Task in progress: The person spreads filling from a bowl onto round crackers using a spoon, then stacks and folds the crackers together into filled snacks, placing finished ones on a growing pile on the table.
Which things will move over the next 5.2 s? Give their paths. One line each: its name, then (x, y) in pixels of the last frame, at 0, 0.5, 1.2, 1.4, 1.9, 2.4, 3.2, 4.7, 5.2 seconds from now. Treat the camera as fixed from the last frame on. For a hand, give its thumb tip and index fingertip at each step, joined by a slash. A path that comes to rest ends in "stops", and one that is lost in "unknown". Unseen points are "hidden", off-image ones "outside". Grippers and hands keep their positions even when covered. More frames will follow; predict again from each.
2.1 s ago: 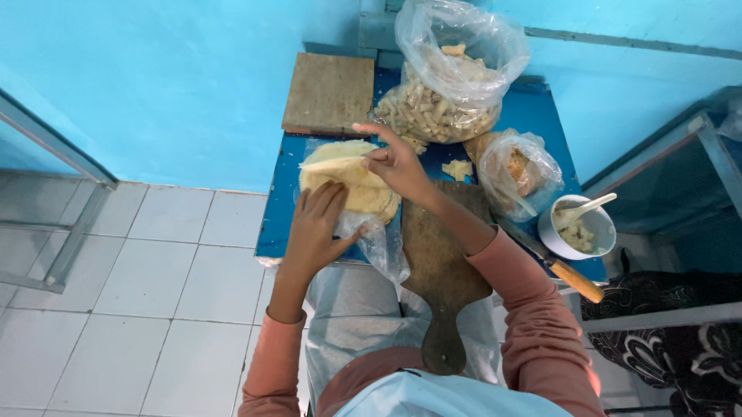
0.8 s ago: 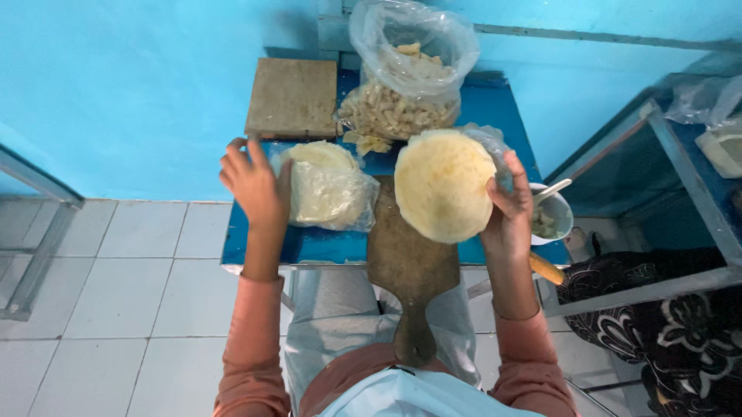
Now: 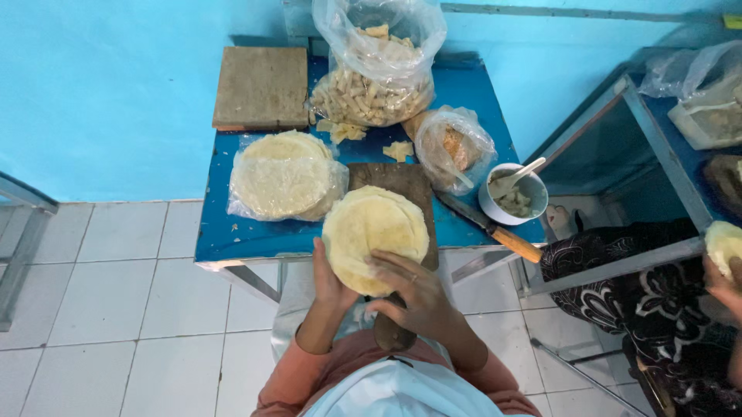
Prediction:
small stack of round pastry wrappers: (374, 240) (380, 258) (382, 285) (384, 298) (346, 284) (306, 269) (296, 275) (395, 244) (384, 263)
thin round pastry wrapper: hidden hidden (386, 259) (401, 250) (395, 226) (419, 190) (389, 236) (392, 209) (392, 209)
left hand: (316, 241)/(354, 222) (334, 248)/(367, 234) (372, 278)/(384, 252) (372, 282)/(386, 253) (322, 282)/(341, 255) (272, 274)/(285, 239) (257, 283)/(268, 249) (353, 254)/(341, 228) (363, 277)/(365, 271)
right hand: (374, 308)/(381, 274) (386, 283)/(386, 278) (387, 266)/(384, 221) (394, 242)/(386, 196) (403, 207)/(402, 169) (436, 179)/(449, 146) (408, 204)/(404, 169) (415, 270)/(445, 233) (374, 310)/(405, 261)

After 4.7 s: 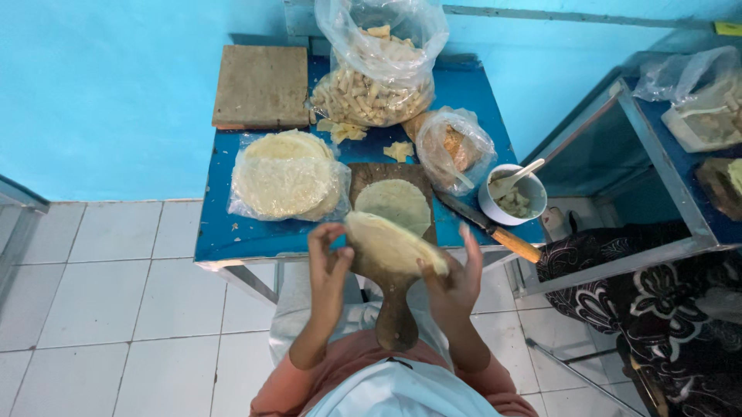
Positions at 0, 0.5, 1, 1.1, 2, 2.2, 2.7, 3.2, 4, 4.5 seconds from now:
small stack of round pastry wrappers: (394, 244) (384, 263) (394, 280) (394, 280) (369, 288) (355, 284) (296, 284) (261, 285) (280, 284) (375, 274)
thin round pastry wrapper: hidden hidden hidden hidden (401, 278) (402, 270) (409, 255) (442, 177) (392, 210) (392, 210)
left hand: (353, 254)/(341, 228) (362, 277)/(364, 271) (388, 292)/(387, 291) (390, 293)/(387, 289) (370, 281)/(358, 275) (342, 280)/(331, 275) (250, 297)/(251, 257) (217, 296)/(221, 257) (248, 293)/(248, 260) (369, 283)/(366, 266)
right hand: (414, 270)/(445, 233) (374, 310)/(405, 261) (404, 293)/(431, 254) (407, 292)/(432, 254) (405, 271)/(429, 224) (416, 262)/(432, 218) (443, 246)/(460, 211) (457, 160)/(461, 125) (390, 250)/(384, 227) (378, 332)/(399, 277)

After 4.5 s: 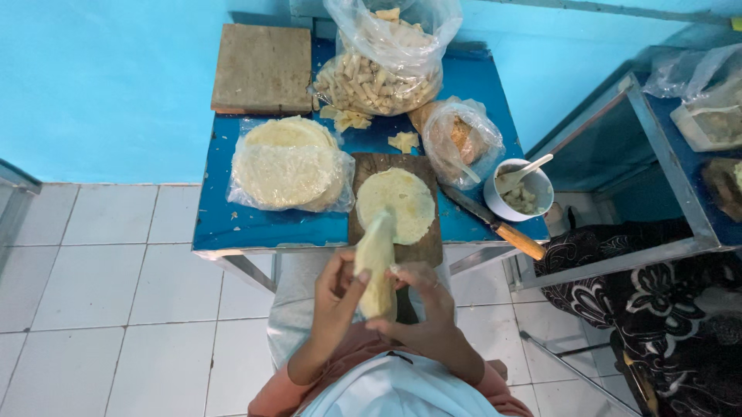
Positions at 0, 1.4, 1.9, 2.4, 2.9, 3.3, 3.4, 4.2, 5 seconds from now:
small stack of round pastry wrappers: (376, 266) (364, 262) (306, 212) (300, 182) stops
thin round pastry wrapper: hidden (407, 258) (465, 256) (455, 237) (383, 265) (402, 257) (406, 259) (416, 253) (402, 270)
left hand: (369, 275)/(367, 258) (362, 263)/(359, 239) (283, 200)/(290, 174) (332, 212)/(338, 202) (355, 259)/(378, 250) (358, 257)/(366, 253) (357, 259)/(365, 255) (419, 311)/(414, 282) (405, 271)/(405, 257)
right hand: (377, 324)/(401, 270) (417, 252)/(440, 217) (491, 241)/(520, 214) (455, 243)/(472, 228) (414, 266)/(432, 233) (438, 251)/(456, 221) (440, 249)/(458, 217) (435, 246)/(433, 211) (409, 279)/(443, 241)

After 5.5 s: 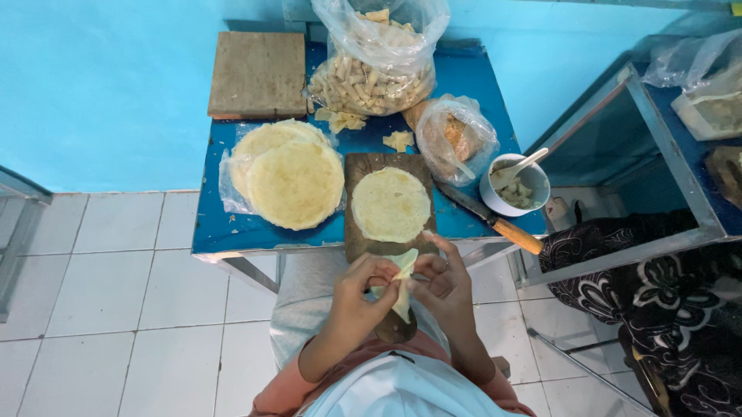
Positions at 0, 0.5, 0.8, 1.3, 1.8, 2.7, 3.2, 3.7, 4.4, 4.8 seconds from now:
thin round pastry wrapper: (401, 278) (399, 285) (396, 284) (394, 283) (390, 290) (388, 286) (387, 272) (394, 294) (385, 294) (385, 285)
left hand: (397, 282)/(396, 271) (396, 280)/(392, 276) (390, 281)/(386, 276) (392, 282)/(388, 281) (383, 288)/(383, 284) (395, 301)/(375, 284) (387, 281)/(378, 278) (394, 295)/(383, 276) (377, 277)/(374, 263) (386, 283)/(380, 264)
right hand: (409, 284)/(430, 235) (406, 283)/(429, 244) (402, 287)/(421, 243) (404, 285)/(423, 243) (400, 289)/(415, 243) (395, 291)/(412, 269) (393, 303)/(420, 242) (403, 281)/(426, 254) (392, 280)/(419, 236) (402, 272)/(424, 238)

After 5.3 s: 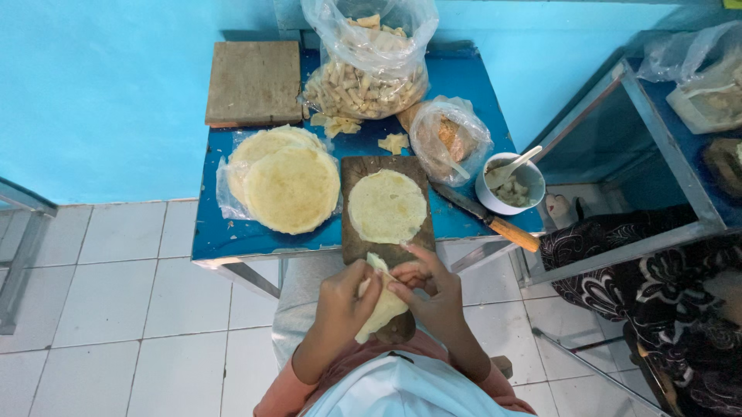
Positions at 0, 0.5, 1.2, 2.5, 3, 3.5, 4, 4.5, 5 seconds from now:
thin round pastry wrapper: (379, 298) (379, 272) (388, 262) (433, 260) (394, 214) (388, 207) stops
torn piece of pastry wrapper: hidden hidden (338, 264) (303, 206) (300, 199) (300, 199) (309, 204) (360, 230) (401, 160)
left hand: (379, 275)/(370, 278) (400, 293)/(375, 269) (321, 241)/(329, 248) (303, 184)/(271, 158) (376, 213)/(367, 200) (349, 204)/(353, 186) (316, 191)/(316, 172) (347, 218)/(342, 211) (370, 162)/(364, 158)
right hand: (394, 286)/(406, 246) (393, 282)/(406, 242) (421, 263)/(445, 223) (449, 248)/(459, 214) (409, 209)/(406, 165) (403, 203)/(405, 158) (405, 197)/(413, 159) (372, 245)/(378, 191) (424, 168)/(429, 141)

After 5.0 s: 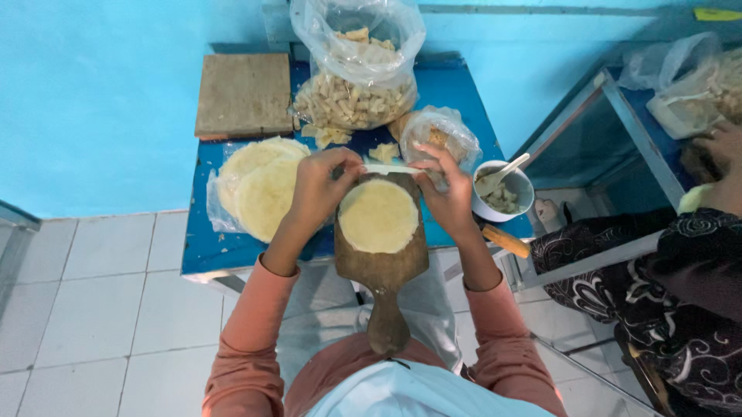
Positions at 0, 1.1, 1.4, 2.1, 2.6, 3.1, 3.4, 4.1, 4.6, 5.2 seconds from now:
small stack of round pastry wrappers: (276, 199) (282, 196) (272, 183) (362, 261) (276, 233) (262, 187) stops
torn piece of pastry wrapper: (392, 169) (377, 193) (377, 193) hidden hidden hidden hidden hidden hidden hidden
thin round pastry wrapper: hidden hidden hidden (385, 261) (428, 253) (433, 260) (391, 263) (383, 259) (387, 262) (392, 266)
left hand: (362, 172)/(355, 167) (313, 218)/(305, 205) (269, 189)/(270, 193) (344, 258)/(345, 260) (224, 218)/(237, 227) (228, 175)/(210, 159) (394, 279)/(383, 260) (380, 276)/(381, 271) (392, 285)/(383, 277) (376, 282)/(376, 279)
right hand: (415, 176)/(420, 150) (426, 250)/(407, 229) (417, 243)/(405, 228) (397, 264)/(429, 220) (470, 250)/(503, 215) (462, 251)/(488, 216) (402, 265)/(429, 227) (382, 296)/(414, 244) (396, 280)/(416, 239) (396, 273)/(421, 231)

